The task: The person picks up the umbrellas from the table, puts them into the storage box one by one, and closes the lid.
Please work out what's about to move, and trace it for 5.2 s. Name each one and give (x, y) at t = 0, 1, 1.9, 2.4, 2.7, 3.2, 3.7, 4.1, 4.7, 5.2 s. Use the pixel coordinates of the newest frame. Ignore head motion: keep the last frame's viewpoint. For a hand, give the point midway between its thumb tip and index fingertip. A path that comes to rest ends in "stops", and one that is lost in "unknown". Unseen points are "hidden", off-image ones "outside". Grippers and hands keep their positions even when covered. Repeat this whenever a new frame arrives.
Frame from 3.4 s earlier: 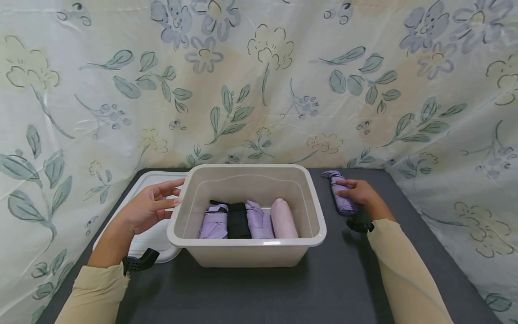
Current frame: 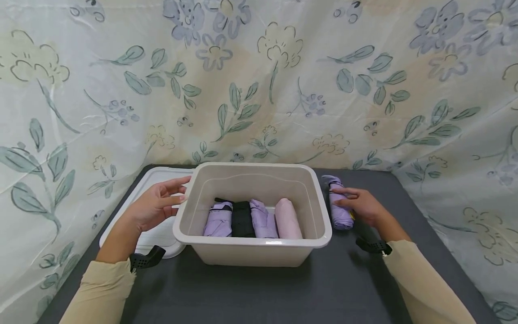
purple folded umbrella with yellow tag: (339, 204) (344, 193) (341, 183) (323, 182) (305, 185) (285, 193) (282, 204) (277, 212) (276, 218) (276, 218)
right hand: (336, 197) (342, 184) (337, 169) (318, 167) (299, 172) (277, 182) (272, 195) (267, 205) (274, 206) (279, 199)

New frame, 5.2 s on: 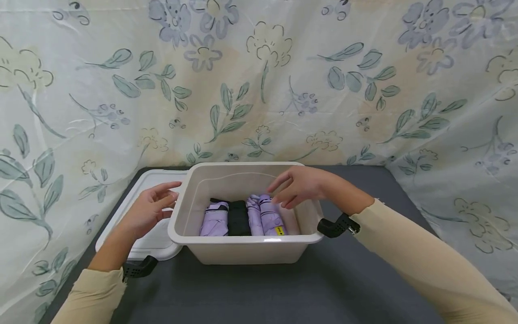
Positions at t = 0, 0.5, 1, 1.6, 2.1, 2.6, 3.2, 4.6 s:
left hand: (182, 190) (187, 199) (176, 203) (164, 199) (159, 200) stops
right hand: (273, 198) (280, 194) (290, 196) (306, 217) (309, 240) (315, 247) stops

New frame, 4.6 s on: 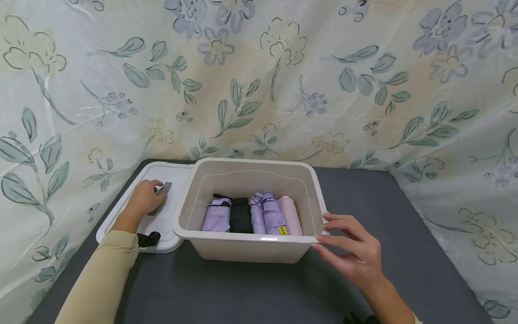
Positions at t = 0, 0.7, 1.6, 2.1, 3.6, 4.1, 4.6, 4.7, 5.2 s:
white box lid with gray handle: (153, 202) (153, 202) (155, 201) (154, 200) (146, 191) (149, 180) (159, 169) (162, 168) (183, 165)
left hand: (163, 190) (164, 194) (166, 195) (162, 193) (150, 182) (153, 169) (163, 156) (166, 154) (188, 152)

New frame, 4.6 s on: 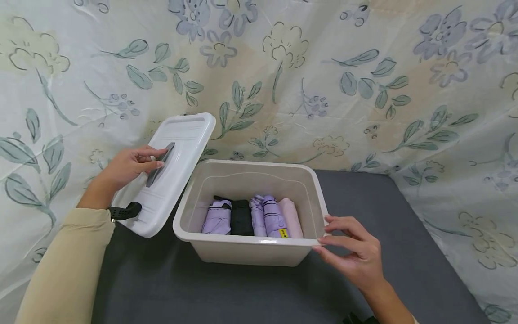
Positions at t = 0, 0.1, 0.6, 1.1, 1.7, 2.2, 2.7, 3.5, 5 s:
white box lid with gray handle: (161, 170) (164, 169) (184, 166) (209, 169) (236, 182) (247, 186) (257, 190) (256, 196) (255, 198)
left hand: (165, 157) (168, 156) (190, 154) (215, 157) (244, 174) (257, 179) (268, 185) (269, 192) (265, 194)

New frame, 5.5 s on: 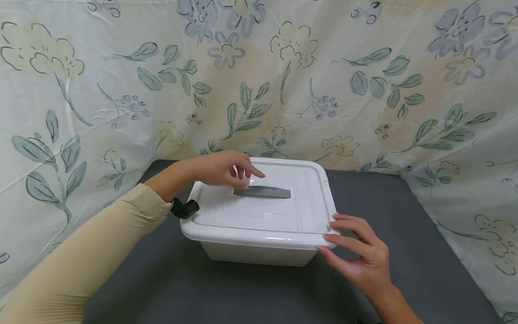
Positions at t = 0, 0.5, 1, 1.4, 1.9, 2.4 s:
left hand: (256, 183) (223, 171) (218, 179) stops

